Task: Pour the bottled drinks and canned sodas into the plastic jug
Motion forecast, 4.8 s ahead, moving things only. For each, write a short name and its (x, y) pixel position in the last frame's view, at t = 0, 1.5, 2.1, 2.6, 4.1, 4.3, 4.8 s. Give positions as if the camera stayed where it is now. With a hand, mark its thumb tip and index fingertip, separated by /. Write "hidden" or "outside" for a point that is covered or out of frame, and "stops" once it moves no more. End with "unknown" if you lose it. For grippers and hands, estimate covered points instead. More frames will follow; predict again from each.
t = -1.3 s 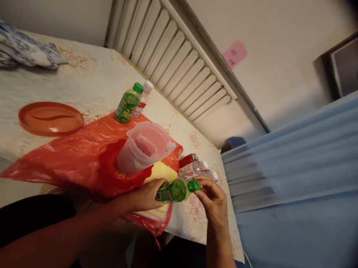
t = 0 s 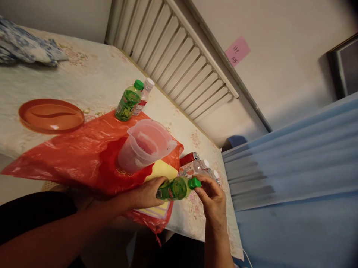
green plastic tea bottle: (177, 188) (177, 188) (177, 188) (177, 188) (178, 189) (188, 193) (212, 203)
left hand: (160, 200)/(168, 186) (161, 200)/(168, 185) (161, 200)/(168, 187) (161, 199)/(168, 186) (163, 203)/(171, 181) (159, 204)/(169, 182) (159, 185)/(161, 185)
right hand: (195, 187)/(198, 179) (192, 188)/(198, 179) (195, 187)/(200, 184) (196, 190)/(198, 173) (169, 194)/(176, 189) (180, 198)/(186, 194) (207, 206)/(210, 202)

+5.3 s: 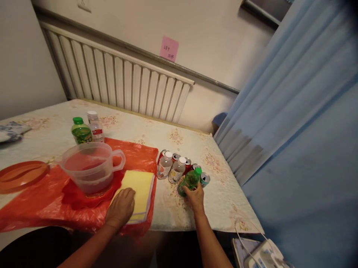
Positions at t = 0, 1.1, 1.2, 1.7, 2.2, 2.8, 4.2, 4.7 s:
green plastic tea bottle: (190, 182) (190, 177) (190, 177) (190, 175) (191, 175) (191, 174) (176, 181) (176, 181)
left hand: (131, 198)/(135, 196) (132, 198)/(135, 195) (131, 198)/(135, 195) (132, 198)/(135, 194) (132, 198)/(135, 194) (132, 198)/(136, 194) (130, 201)/(135, 199) (136, 205)/(139, 200)

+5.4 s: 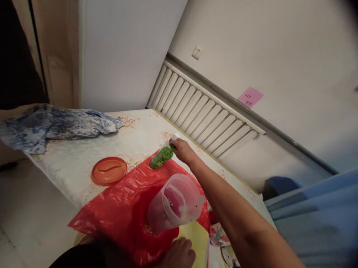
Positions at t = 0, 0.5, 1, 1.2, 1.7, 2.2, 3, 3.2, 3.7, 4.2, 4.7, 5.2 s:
green plastic tea bottle: (162, 156) (219, 191) (218, 251) (216, 260) (208, 259) (208, 260) (209, 265) (211, 264) (213, 262) stops
clear plastic jug: (175, 204) (175, 204) (175, 204) (175, 204) (175, 204) (175, 204) (198, 188) (232, 189) outside outside outside outside
green bottle cap: (173, 144) (241, 186) (247, 251) (245, 258) hidden hidden hidden hidden hidden hidden hidden hidden
right hand: (173, 149)/(169, 146) (240, 189)/(235, 184) (246, 253)/(236, 247) (242, 256)/(234, 250) unknown

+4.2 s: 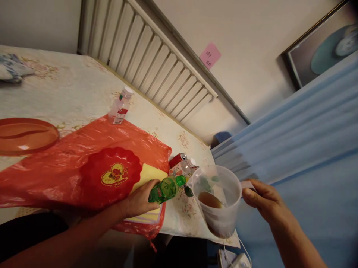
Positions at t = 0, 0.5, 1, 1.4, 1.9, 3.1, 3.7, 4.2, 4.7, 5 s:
clear plastic jug: (218, 199) (215, 194) (215, 191) stops
right hand: (242, 189)/(240, 194) (237, 180)/(239, 189) (235, 178)/(239, 186) (235, 175)/(241, 185) (234, 175)/(239, 183) stops

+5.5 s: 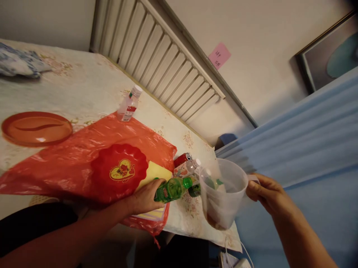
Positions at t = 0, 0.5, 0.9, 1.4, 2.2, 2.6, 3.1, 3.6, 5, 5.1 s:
green plastic tea bottle: (172, 190) (171, 190) (170, 192) (170, 193) (170, 190) (171, 188) (171, 206) (172, 202) (171, 183) (171, 184)
clear plastic jug: (222, 192) (199, 148) (162, 140) (137, 146) (136, 150) stops
green bottle cap: hidden hidden (156, 180) (156, 180) (156, 180) (156, 180) (156, 180) (156, 181) (187, 175) (187, 175)
left hand: (160, 203)/(167, 184) (159, 206)/(165, 185) (159, 208)/(166, 185) (160, 209)/(165, 186) (159, 205)/(165, 183) (160, 204)/(166, 183) (159, 214)/(168, 193) (161, 211)/(168, 190) (162, 196)/(165, 177) (162, 196)/(165, 178)
right hand: (248, 181)/(250, 190) (226, 146)/(224, 147) (194, 134)/(191, 143) (166, 139)/(165, 147) (194, 177)/(185, 170) (164, 198)/(171, 183) (170, 195)/(171, 183) (160, 184)/(157, 178) (187, 178)/(183, 171) (188, 179)/(183, 171)

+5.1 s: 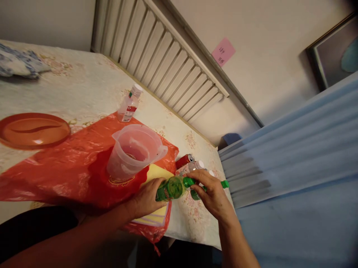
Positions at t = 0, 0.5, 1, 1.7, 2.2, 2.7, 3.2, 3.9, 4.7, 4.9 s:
green plastic tea bottle: (172, 188) (172, 188) (173, 188) (187, 192) (219, 212) (226, 217) (220, 204) (213, 201) stops
green bottle cap: (189, 181) (189, 181) (190, 181) (210, 184) (240, 207) (242, 213) (230, 197) (224, 194) stops
left hand: (163, 200)/(166, 181) (163, 200)/(167, 181) (164, 200)/(166, 181) (161, 202)/(165, 181) (158, 192)/(161, 188) stops
right hand: (190, 184)/(184, 176) (189, 184)/(184, 177) (180, 198)/(186, 178) (185, 195)/(190, 188) (217, 213)/(220, 208) (226, 217)/(228, 214) (218, 204)/(222, 200) (205, 209)/(211, 206) stops

